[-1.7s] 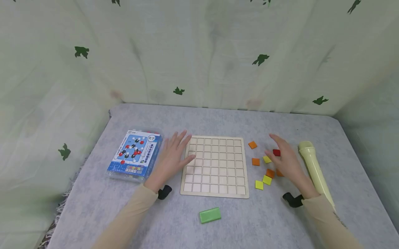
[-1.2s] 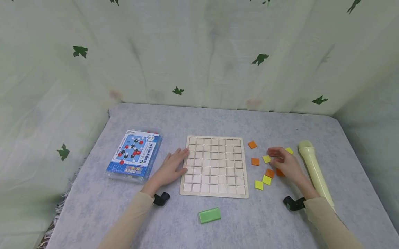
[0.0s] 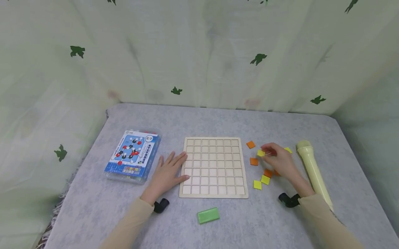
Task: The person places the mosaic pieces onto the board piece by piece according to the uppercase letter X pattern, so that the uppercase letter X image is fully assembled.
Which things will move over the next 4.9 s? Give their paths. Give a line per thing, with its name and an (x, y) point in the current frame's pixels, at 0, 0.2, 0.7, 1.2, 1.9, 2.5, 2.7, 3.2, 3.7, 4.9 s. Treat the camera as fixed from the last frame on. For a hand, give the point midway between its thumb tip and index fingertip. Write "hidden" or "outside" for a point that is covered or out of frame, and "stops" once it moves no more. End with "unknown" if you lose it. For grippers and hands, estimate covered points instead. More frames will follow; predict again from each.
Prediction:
yellow square mosaic tile: (261, 154) (253, 151) (220, 148) (205, 146) (198, 148) stops
orange square mosaic tile: (251, 145) (251, 145) (251, 145) (251, 145) (251, 145) (250, 145) (250, 146) (243, 144) (229, 148) (228, 148)
right hand: (255, 152) (246, 151) (215, 147) (199, 145) (196, 144) (245, 143) (245, 145) (237, 144) (223, 147) (258, 171)

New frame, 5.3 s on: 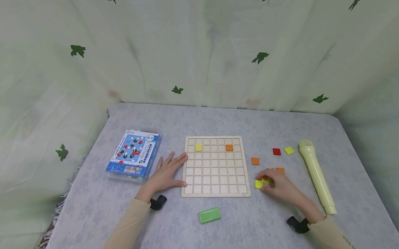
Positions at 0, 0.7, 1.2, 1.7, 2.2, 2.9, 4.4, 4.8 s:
yellow square mosaic tile: (259, 183) (245, 169) (215, 156) (206, 155) stops
orange square mosaic tile: (255, 161) (255, 161) (255, 161) (255, 161) (255, 161) (255, 161) (222, 155) (222, 155)
right hand: (253, 184) (239, 170) (209, 156) (200, 154) (218, 151) (249, 162) (238, 150) (269, 150)

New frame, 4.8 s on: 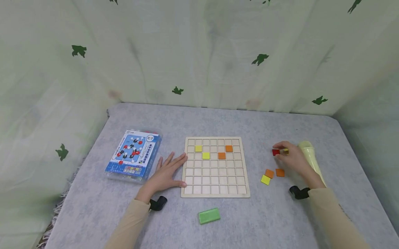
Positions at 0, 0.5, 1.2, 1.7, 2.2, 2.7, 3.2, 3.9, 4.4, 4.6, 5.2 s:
red square mosaic tile: (276, 151) (275, 152) (225, 159) (214, 163) stops
orange square mosaic tile: (269, 174) (269, 174) (269, 174) (269, 174) (269, 173) (269, 173) (270, 170) (217, 168) (206, 171) stops
right hand: (268, 151) (268, 152) (218, 160) (209, 162) (237, 156) (264, 172) (262, 170) (213, 168) (200, 171) (202, 170) (250, 168)

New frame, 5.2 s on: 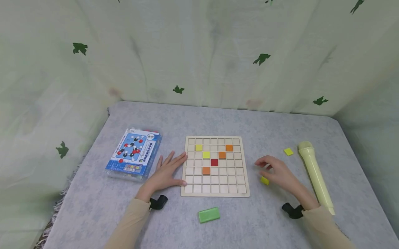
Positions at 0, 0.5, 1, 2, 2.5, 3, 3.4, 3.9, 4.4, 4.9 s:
yellow square mosaic tile: (265, 180) (265, 179) (253, 173) (223, 170) stops
orange square mosaic tile: (280, 172) (280, 172) (280, 172) (280, 172) (280, 172) (263, 168) (221, 172) (198, 178) stops
right hand: (250, 168) (257, 179) (244, 174) (223, 167) (271, 171) (255, 168) (215, 172) (192, 178) (213, 168) (269, 152)

